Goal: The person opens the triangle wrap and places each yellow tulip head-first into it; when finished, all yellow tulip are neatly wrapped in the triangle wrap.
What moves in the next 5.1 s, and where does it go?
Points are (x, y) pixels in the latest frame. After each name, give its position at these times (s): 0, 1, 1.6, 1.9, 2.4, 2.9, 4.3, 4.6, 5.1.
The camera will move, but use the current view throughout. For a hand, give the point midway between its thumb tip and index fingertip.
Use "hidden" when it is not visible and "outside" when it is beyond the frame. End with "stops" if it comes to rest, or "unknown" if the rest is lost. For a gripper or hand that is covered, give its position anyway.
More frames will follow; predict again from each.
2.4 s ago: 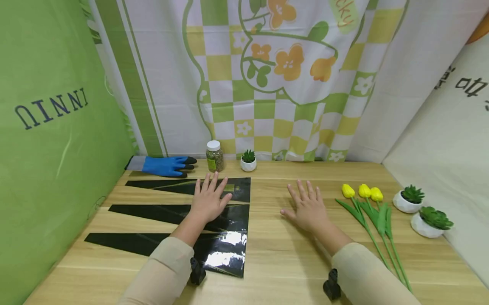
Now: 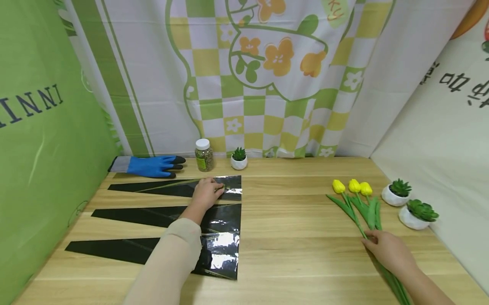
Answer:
yellow tulip: (357, 223) (344, 208) (328, 196) (315, 188) (298, 186) (271, 189) (259, 196) stops
right hand: (363, 235) (348, 217) (321, 203) (307, 191) (286, 186) (263, 188) (264, 190) (280, 184) (287, 190)

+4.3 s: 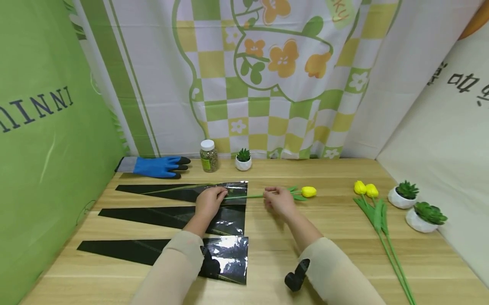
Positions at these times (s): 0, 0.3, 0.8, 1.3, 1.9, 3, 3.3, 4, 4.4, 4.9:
yellow tulip: (263, 197) (264, 196) (264, 196) (265, 197) (241, 194) (234, 193) (236, 193) (232, 192) (219, 191) (205, 191)
right hand: (268, 191) (285, 185) (291, 191) (292, 196) (275, 195) (269, 190) (282, 190) (277, 189) (263, 190) (254, 189)

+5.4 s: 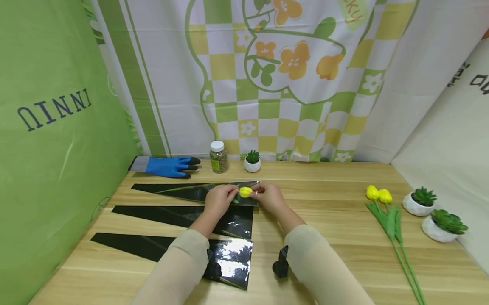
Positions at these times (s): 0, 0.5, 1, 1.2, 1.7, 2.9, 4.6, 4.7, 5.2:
yellow tulip: (390, 236) (390, 236) (390, 236) (390, 236) (390, 236) (390, 236) hidden (388, 233) (358, 212)
left hand: (243, 189) (243, 191) (243, 192) (243, 193) (243, 190) (241, 183) (244, 219) stops
right hand: (254, 192) (256, 194) (270, 198) (282, 201) (329, 219) (396, 236) unknown

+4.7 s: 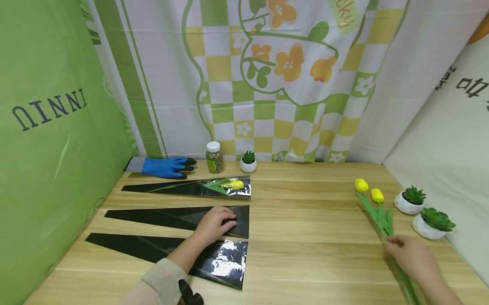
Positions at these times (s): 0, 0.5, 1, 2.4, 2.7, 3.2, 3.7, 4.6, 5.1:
yellow tulip: (380, 230) (352, 210) (329, 201) (307, 199) (305, 200) (287, 206) (278, 208) (271, 216) (275, 216)
right hand: (386, 239) (352, 216) (323, 208) (297, 201) (295, 202) (275, 209) (267, 211) (276, 212) (293, 211)

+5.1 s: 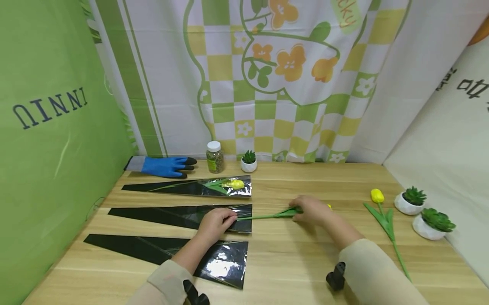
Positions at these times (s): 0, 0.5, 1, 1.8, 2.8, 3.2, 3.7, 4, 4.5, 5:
yellow tulip: (275, 216) (276, 216) (275, 216) (240, 217) (240, 218) (233, 218) (214, 215) (205, 214) (195, 214) (195, 214)
right hand: (293, 211) (296, 212) (296, 216) (262, 220) (289, 222) (284, 220) (264, 217) (255, 216) (249, 215) (256, 215)

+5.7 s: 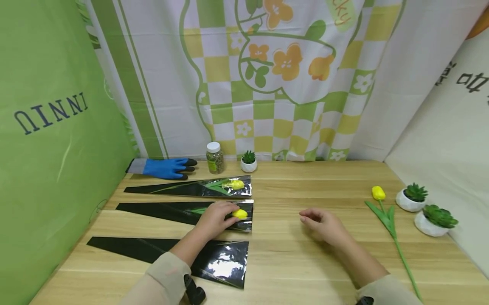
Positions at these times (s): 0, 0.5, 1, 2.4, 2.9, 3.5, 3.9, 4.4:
yellow tulip: (395, 237) (395, 237) (393, 236) (396, 239) (376, 228) (338, 214) (318, 217) (295, 223)
black triangular flower wrap: (180, 254) (180, 254) (180, 254) (180, 255) (185, 248) (188, 246) stops
left hand: (243, 213) (242, 205) (242, 201) (243, 257) (248, 249) (250, 242) stops
right hand: (301, 215) (344, 219) (388, 223) (397, 240) (377, 227) (336, 217) (317, 219) (292, 226)

